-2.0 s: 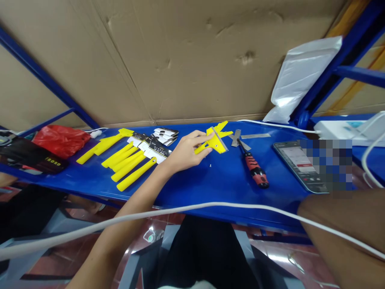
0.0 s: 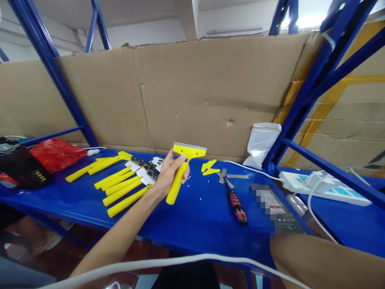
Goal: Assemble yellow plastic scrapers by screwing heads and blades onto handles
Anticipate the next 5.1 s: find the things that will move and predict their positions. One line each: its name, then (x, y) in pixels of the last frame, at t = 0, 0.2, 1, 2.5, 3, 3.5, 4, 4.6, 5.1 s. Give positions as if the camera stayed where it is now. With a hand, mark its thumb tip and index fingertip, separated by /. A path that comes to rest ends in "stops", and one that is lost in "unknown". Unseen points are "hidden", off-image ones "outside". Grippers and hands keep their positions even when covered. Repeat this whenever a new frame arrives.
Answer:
yellow plastic scraper: (182, 168) (180, 167) (187, 168) (184, 178) (186, 181) (186, 183) (186, 185) (184, 178) (183, 175)
left hand: (186, 155)/(183, 154) (184, 154)/(181, 154) (194, 156)/(188, 158) (193, 166)/(188, 168) (195, 168)/(191, 170) (196, 170)/(193, 173) (197, 172)/(194, 173) (193, 164)/(188, 165) (190, 161)/(186, 162)

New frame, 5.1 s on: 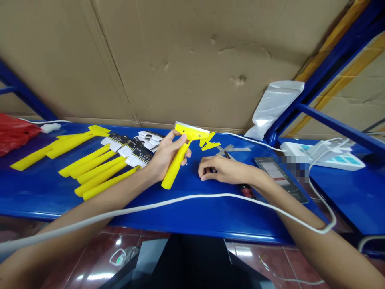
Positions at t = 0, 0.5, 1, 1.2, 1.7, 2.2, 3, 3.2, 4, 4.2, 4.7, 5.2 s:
yellow plastic scraper: (180, 153) (180, 152) (187, 158) (188, 161) (190, 171) (189, 172) (188, 166) (187, 159) (182, 155) (183, 154) (181, 155) (179, 154)
red and black screwdriver: (246, 190) (246, 190) (246, 190) (246, 190) (246, 190) (246, 190) (246, 190) (246, 190) (246, 127) (255, 110) (276, 102) (247, 125)
left hand: (191, 135)/(183, 136) (191, 136)/(183, 136) (199, 145)/(193, 143) (201, 147)/(197, 145) (207, 159)/(202, 158) (206, 162)/(201, 157) (204, 157)/(196, 152) (200, 149)/(189, 144) (194, 144)/(184, 139) (194, 144)/(184, 140) (191, 142)/(181, 139) (188, 141)/(178, 139)
right hand: (201, 178)/(203, 181) (199, 159)/(197, 161) (218, 134)/(218, 130) (213, 139)/(212, 138) (200, 155)/(201, 155) (196, 156)/(200, 156) (205, 143)/(206, 146) (218, 145)/(228, 148) (232, 127)/(240, 127) (243, 116)/(247, 111) (265, 109)/(276, 100) (236, 133)/(241, 125)

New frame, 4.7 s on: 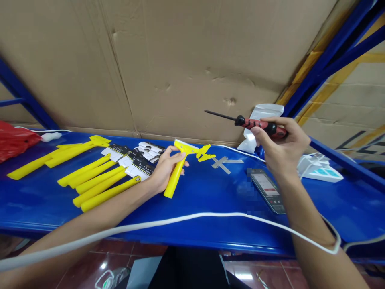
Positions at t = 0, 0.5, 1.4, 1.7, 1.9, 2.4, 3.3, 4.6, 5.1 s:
yellow plastic scraper: (179, 165) (177, 165) (178, 166) (182, 171) (184, 176) (187, 180) stops
red and black screwdriver: (257, 125) (235, 142) (229, 148) (229, 139) (221, 138) (224, 137) hidden (219, 150) (219, 150)
left hand: (189, 154)/(180, 151) (187, 152)/(177, 150) (189, 156)/(179, 153) (193, 160)/(183, 158) (196, 165)/(187, 162) (199, 168)/(192, 165) stops
right hand: (251, 128)/(260, 121) (228, 147)/(232, 141) (222, 153)/(227, 141) (222, 147)/(233, 124) (220, 145)/(225, 121) (223, 152)/(232, 124) unknown

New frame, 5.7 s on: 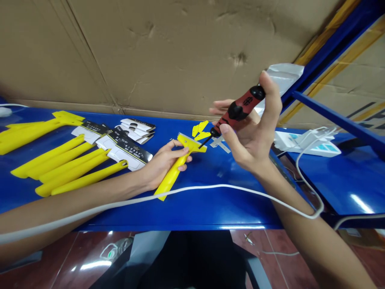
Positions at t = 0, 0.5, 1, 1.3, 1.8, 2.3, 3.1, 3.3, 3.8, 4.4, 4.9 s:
red and black screwdriver: (236, 112) (234, 113) (237, 115) (236, 111) (233, 111) (234, 112) (234, 112) (234, 113) (235, 112) (281, 94) (288, 93)
right hand: (216, 140)/(261, 78) (217, 139)/(255, 82) (214, 143)/(261, 84) (216, 138)/(259, 79) (214, 140)/(254, 80) (210, 143)/(251, 84) (213, 141)/(247, 83) (211, 143)/(248, 86) (214, 140)/(247, 86) (291, 88)/(309, 82) (298, 84)/(307, 90)

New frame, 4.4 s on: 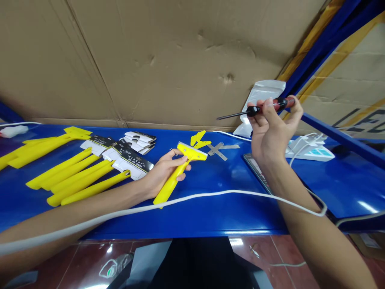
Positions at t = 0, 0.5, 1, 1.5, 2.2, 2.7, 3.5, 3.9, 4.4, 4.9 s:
red and black screwdriver: (266, 108) (272, 106) (258, 110) (234, 124) (213, 127) (204, 120) (215, 122) (213, 123) (214, 120) (218, 122)
right hand: (272, 103)/(288, 97) (278, 100)/(288, 103) (241, 116)/(283, 95) (210, 141)/(253, 102) (198, 156)/(222, 108) (188, 143)/(210, 87) (198, 148)/(230, 97) (198, 149)/(229, 97) (198, 143)/(231, 99) (198, 146)/(237, 99)

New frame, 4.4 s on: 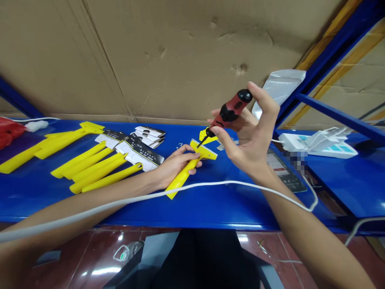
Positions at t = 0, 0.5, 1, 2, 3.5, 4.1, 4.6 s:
red and black screwdriver: (229, 111) (232, 113) (234, 114) (228, 115) (227, 114) (222, 116) (223, 114)
right hand: (211, 136)/(249, 88) (210, 139)/(255, 89) (210, 137)/(251, 87) (211, 138)/(244, 87) (208, 141)/(243, 85) (205, 143)/(241, 86) (204, 142)/(244, 81)

